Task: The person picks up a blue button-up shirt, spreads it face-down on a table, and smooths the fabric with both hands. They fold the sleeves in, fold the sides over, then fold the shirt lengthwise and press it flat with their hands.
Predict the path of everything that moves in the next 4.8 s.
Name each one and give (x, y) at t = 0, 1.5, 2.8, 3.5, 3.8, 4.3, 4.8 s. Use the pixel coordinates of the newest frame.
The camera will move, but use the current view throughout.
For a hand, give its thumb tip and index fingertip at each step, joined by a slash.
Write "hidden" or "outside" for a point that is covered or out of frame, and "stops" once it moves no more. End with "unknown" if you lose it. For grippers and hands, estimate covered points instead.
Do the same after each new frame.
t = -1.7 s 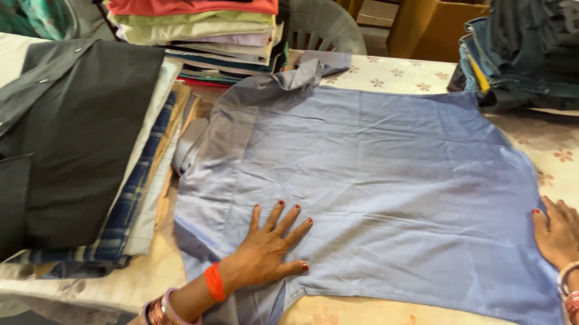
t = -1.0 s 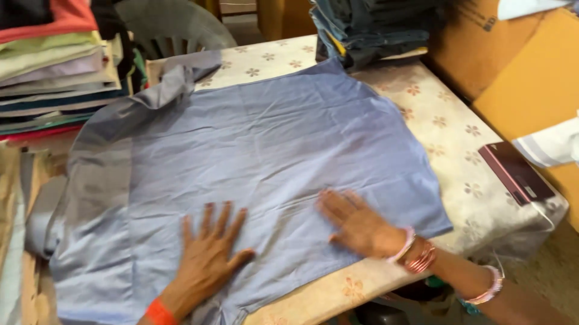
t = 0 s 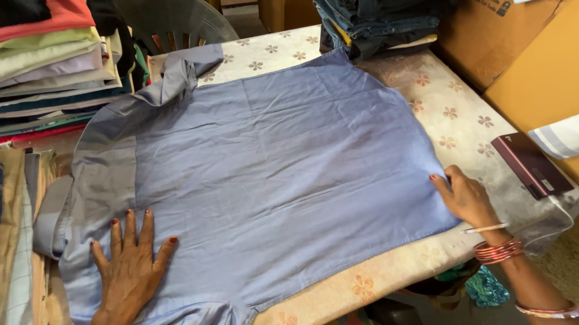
blue button-up shirt: (261, 176) (273, 182) (273, 182) (273, 182) (270, 182) stops
left hand: (173, 242)/(147, 213) (164, 217)/(144, 189) (100, 308)/(66, 290) (103, 301)/(82, 278) (87, 314)/(91, 290) (135, 285)/(122, 265) (178, 189)/(139, 169)
right hand: (432, 180)/(447, 183) (420, 160)/(439, 134) (390, 150)/(405, 119) (305, 191)/(298, 159) (309, 189)/(302, 160) stops

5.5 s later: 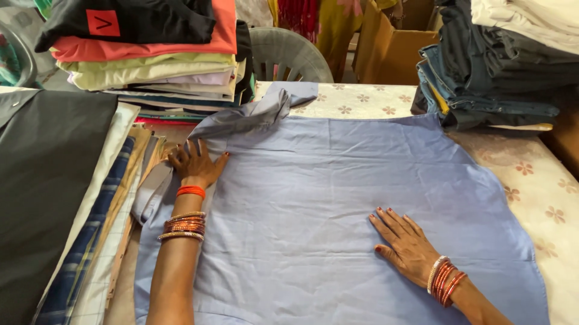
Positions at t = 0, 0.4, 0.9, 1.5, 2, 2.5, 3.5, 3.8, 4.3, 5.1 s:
left hand: (226, 154)/(199, 140) (255, 185)/(237, 161) (321, 184)/(318, 157) (311, 138)/(301, 120) (346, 236)/(350, 195) (361, 176)/(363, 153) (369, 185)/(363, 160) outside/(438, 323) (400, 155)/(401, 138) (409, 148)/(406, 130)
right hand: (376, 248)/(373, 216) (376, 249)/(372, 217) (376, 249)/(371, 217) (373, 250)/(369, 217) (376, 250)/(375, 216) (388, 234)/(385, 206) (432, 203)/(423, 193) (469, 194)/(461, 187) (471, 194)/(461, 190) (473, 193)/(458, 191)

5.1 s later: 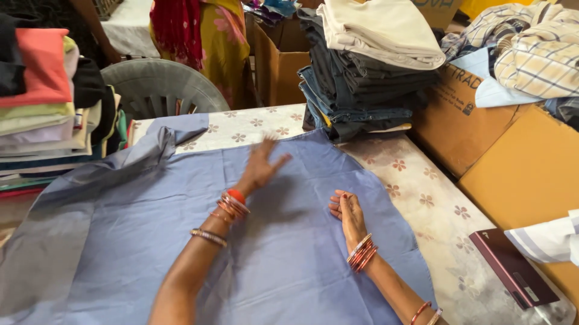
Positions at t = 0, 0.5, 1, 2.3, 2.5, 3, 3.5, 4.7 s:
left hand: (288, 162)/(285, 144) (343, 288)/(367, 266) (292, 142)/(285, 127) (175, 177)/(164, 158) (159, 175)/(147, 157) (239, 257)/(245, 230) (95, 216)/(74, 198) outside/(81, 294)
right hand: (344, 195)/(335, 194) (385, 185)/(368, 185) (400, 182)/(382, 182) (393, 174)/(374, 177) (389, 174)/(371, 178) (386, 171)/(368, 177) (387, 173)/(369, 179) (383, 173)/(365, 178)

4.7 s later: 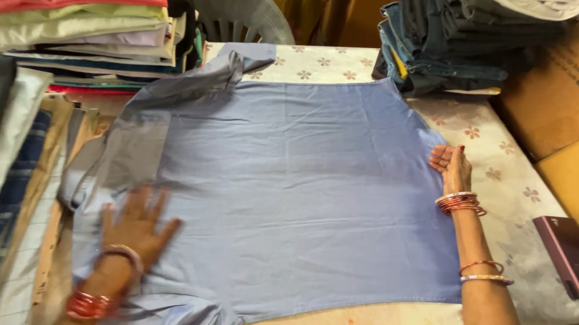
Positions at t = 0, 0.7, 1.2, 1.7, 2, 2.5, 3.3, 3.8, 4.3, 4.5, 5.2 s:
left hand: (182, 226)/(170, 191) (155, 213)/(144, 183) (152, 218)/(141, 187) (145, 228)/(134, 196) (139, 226)/(128, 193) (145, 223)/(135, 193) stops
right hand: (463, 145)/(438, 148) (262, 270)/(256, 227) (333, 254)/(328, 218) (445, 212)/(462, 190) (337, 230)/(346, 195) (379, 197)/(391, 170) (310, 246)/(309, 209) (350, 168)/(362, 145) (422, 159)/(445, 149) (386, 163)/(403, 144) (320, 190)/(323, 159)

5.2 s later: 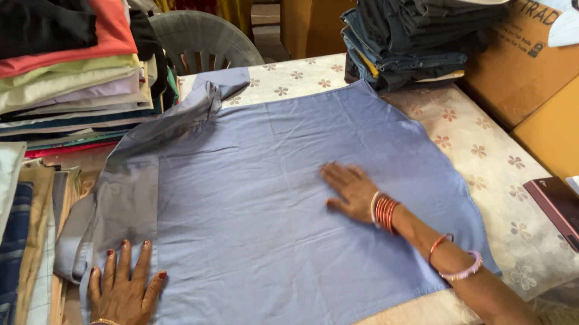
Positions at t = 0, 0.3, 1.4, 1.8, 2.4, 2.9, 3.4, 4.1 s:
left hand: (161, 275)/(145, 244) (163, 276)/(147, 244) (161, 276)/(146, 246) (161, 275)/(146, 245) (160, 275)/(147, 242) (160, 274)/(148, 242) (149, 273)/(150, 253) (189, 281)/(174, 242)
right hand: (329, 201)/(325, 170) (387, 151)/(401, 133) (366, 165)/(376, 142) (403, 154)/(420, 139) (398, 154)/(400, 153) (402, 155)/(397, 151) (401, 155)/(396, 151) (319, 217)/(309, 184)

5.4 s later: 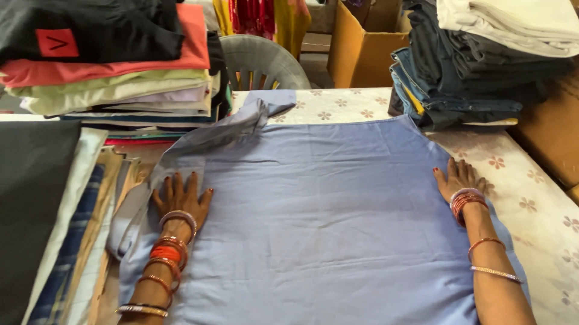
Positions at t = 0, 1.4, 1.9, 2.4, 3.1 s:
right hand: (435, 170)/(453, 157) outside unknown

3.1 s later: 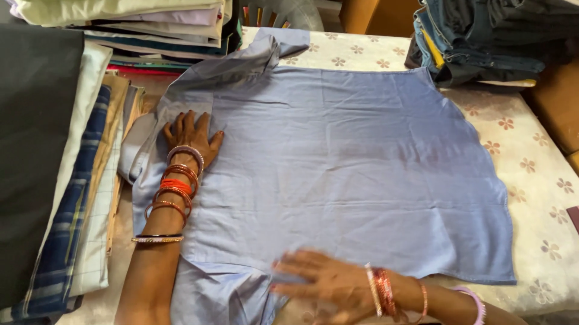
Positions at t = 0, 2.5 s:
right hand: outside/(280, 291) (485, 226)/(482, 218)

